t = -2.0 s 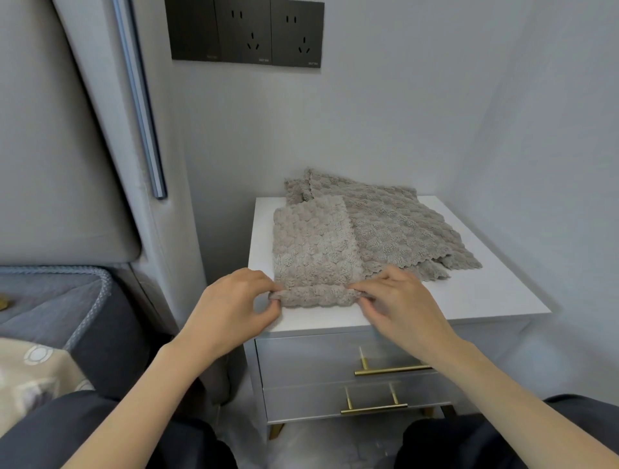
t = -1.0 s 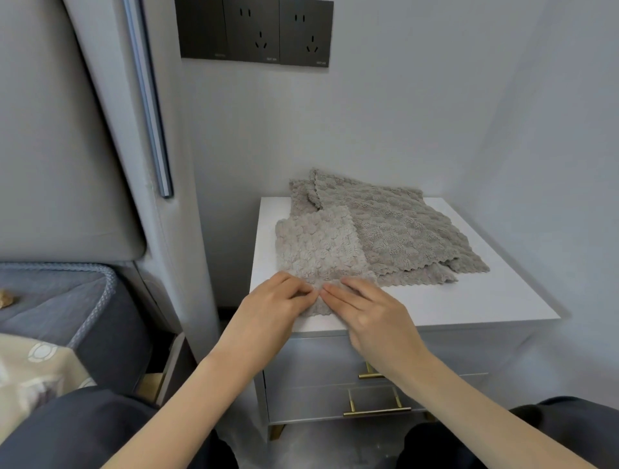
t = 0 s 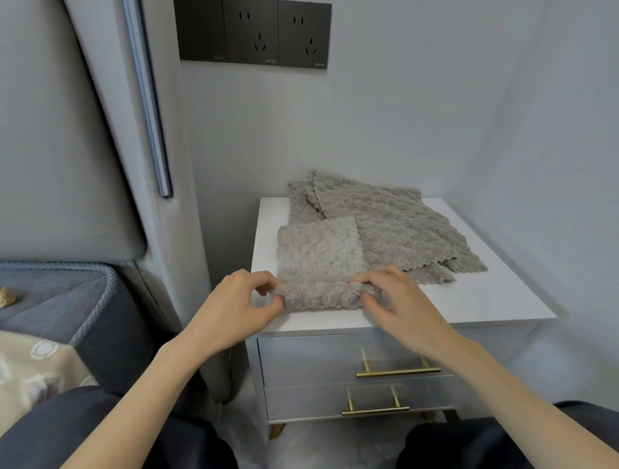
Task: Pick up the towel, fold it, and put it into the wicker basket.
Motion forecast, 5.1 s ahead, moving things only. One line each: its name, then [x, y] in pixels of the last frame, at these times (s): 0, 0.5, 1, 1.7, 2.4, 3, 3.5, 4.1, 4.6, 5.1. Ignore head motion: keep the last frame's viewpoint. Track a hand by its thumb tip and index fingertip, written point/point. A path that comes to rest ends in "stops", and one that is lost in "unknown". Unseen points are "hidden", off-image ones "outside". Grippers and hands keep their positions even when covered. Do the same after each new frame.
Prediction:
gray textured towel: [321, 266] [322, 270] [320, 264] [320, 267] [322, 282] [317, 278] [317, 280] [324, 289] [324, 288] [324, 293]
left hand: [283, 296]/[286, 295] [283, 286]/[282, 277] [293, 313]/[311, 296] [284, 304]/[294, 282] [283, 281]/[281, 278] [285, 300]/[303, 289] [281, 312]/[293, 275] [287, 279]/[267, 295] [293, 278]/[278, 287] [316, 296]/[294, 288]
right hand: [360, 295]/[346, 284] [354, 284]/[358, 278] [344, 318]/[327, 292] [366, 300]/[341, 277] [358, 277]/[354, 269] [349, 315]/[330, 286] [358, 301]/[343, 274] [356, 274]/[351, 282] [352, 277]/[364, 284] [342, 293]/[357, 293]

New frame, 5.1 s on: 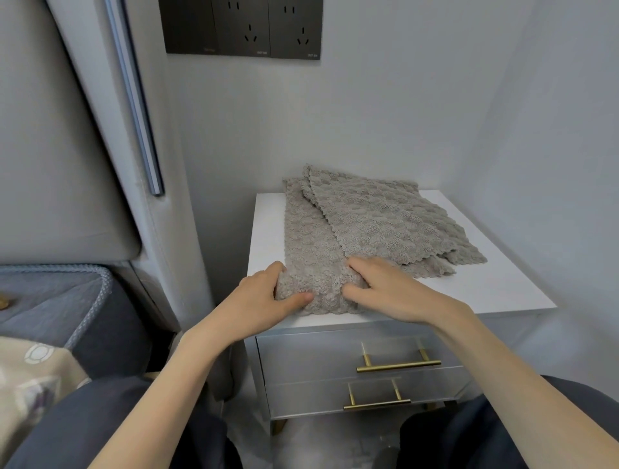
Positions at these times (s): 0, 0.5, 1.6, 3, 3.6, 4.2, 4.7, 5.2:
gray textured towel: [322, 289] [344, 272] outside outside outside outside outside outside
left hand: [314, 292]/[292, 285] [332, 267]/[317, 246] outside outside outside outside outside outside
right hand: [340, 288]/[355, 288] [358, 275]/[359, 267] outside outside outside outside outside outside

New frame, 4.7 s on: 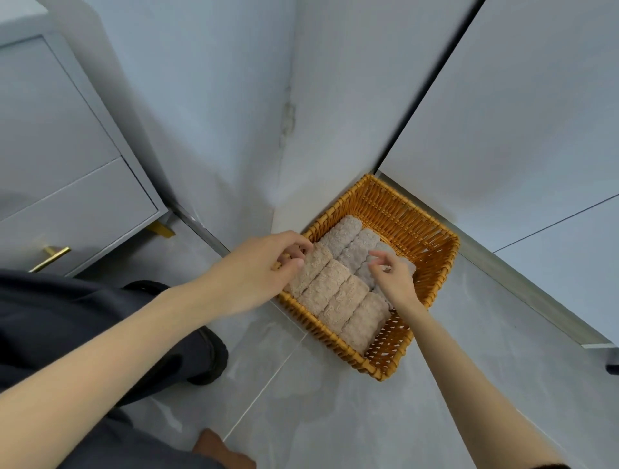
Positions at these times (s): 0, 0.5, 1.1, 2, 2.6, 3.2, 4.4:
left hand: [305, 255]/[320, 243] [170, 212]/[191, 200] unknown
right hand: [373, 262]/[368, 251] [239, 258]/[219, 248] outside outside unknown

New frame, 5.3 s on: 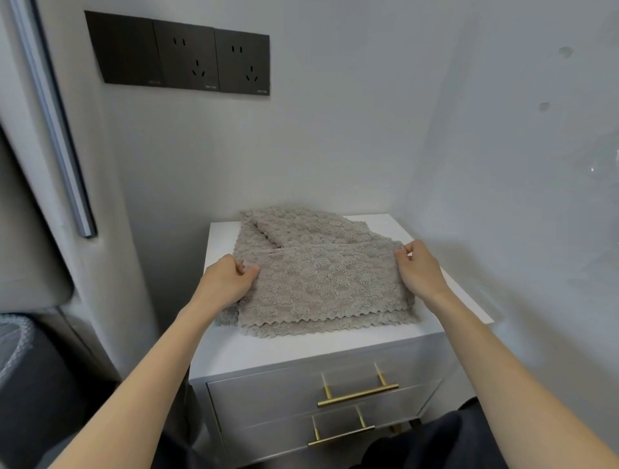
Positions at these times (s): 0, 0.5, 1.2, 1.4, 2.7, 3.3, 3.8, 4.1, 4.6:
gray textured towel: [326, 284] [327, 286] [326, 286] [327, 290] [286, 276] [288, 271] [292, 269] stops
left hand: [256, 263]/[242, 275] [263, 264]/[247, 270] [250, 260]/[239, 269] [254, 263]/[235, 269] [268, 302]/[250, 303] [262, 303]/[241, 298] [250, 332]/[266, 306] [271, 308]/[263, 311] [269, 304]/[247, 320]
right hand: [398, 247]/[400, 256] [397, 247]/[399, 256] [405, 271]/[406, 274] [400, 267]/[407, 275] [296, 235]/[281, 210] [299, 326]/[296, 314] [323, 307]/[314, 302] [329, 306]/[323, 300] [318, 306]/[294, 300]

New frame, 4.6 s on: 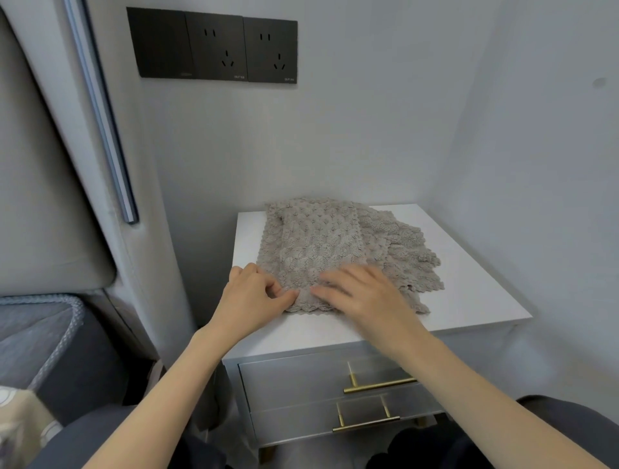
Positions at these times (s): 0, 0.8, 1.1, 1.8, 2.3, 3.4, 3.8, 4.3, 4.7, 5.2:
gray textured towel: [320, 253] [323, 255] [323, 255] [324, 261] [323, 257] [323, 252] [326, 270] stops
left hand: [296, 291]/[275, 307] [296, 298]/[311, 285] [294, 301]/[307, 278] [291, 287]/[288, 294] [293, 300]/[313, 291] [288, 294]/[304, 271] [288, 287]/[287, 299] [290, 296]/[313, 287] [297, 306]/[304, 291] [280, 294]/[291, 274]
right hand: [345, 295]/[322, 288] [358, 309]/[348, 290] [366, 300]/[350, 285] [362, 285]/[366, 283] [352, 299]/[335, 289] [366, 281]/[353, 270] [364, 281]/[367, 282] [349, 294]/[332, 284] [351, 315]/[339, 290] [364, 293]/[346, 272]

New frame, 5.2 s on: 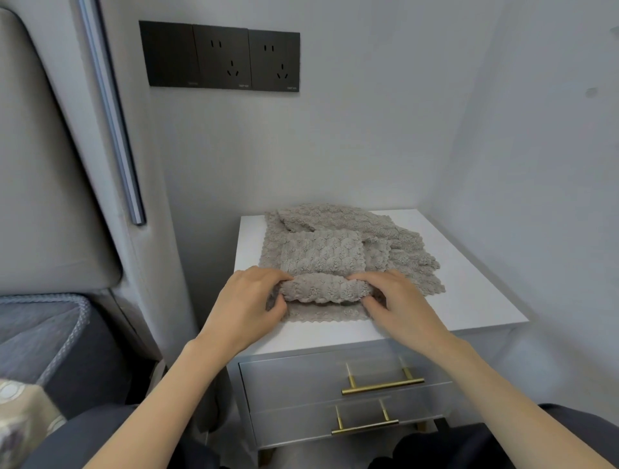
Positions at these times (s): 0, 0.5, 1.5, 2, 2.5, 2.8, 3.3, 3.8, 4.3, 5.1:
gray textured towel: [323, 270] [319, 289] [312, 283] [318, 283] [315, 279] [314, 286] [343, 273] [494, 304] outside outside
left hand: [280, 295]/[291, 276] [281, 282]/[280, 287] [286, 309]/[292, 284] [291, 272]/[276, 289] [293, 265]/[275, 281] [298, 279]/[287, 272] [320, 247]/[310, 252] [463, 249]/[445, 257] outside outside
right hand: [363, 295]/[344, 275] [355, 281]/[357, 283] [343, 308]/[332, 281] [345, 268]/[335, 261] [338, 265]/[336, 270] [341, 280]/[345, 285] [364, 261]/[349, 267] [498, 285]/[492, 286] outside outside

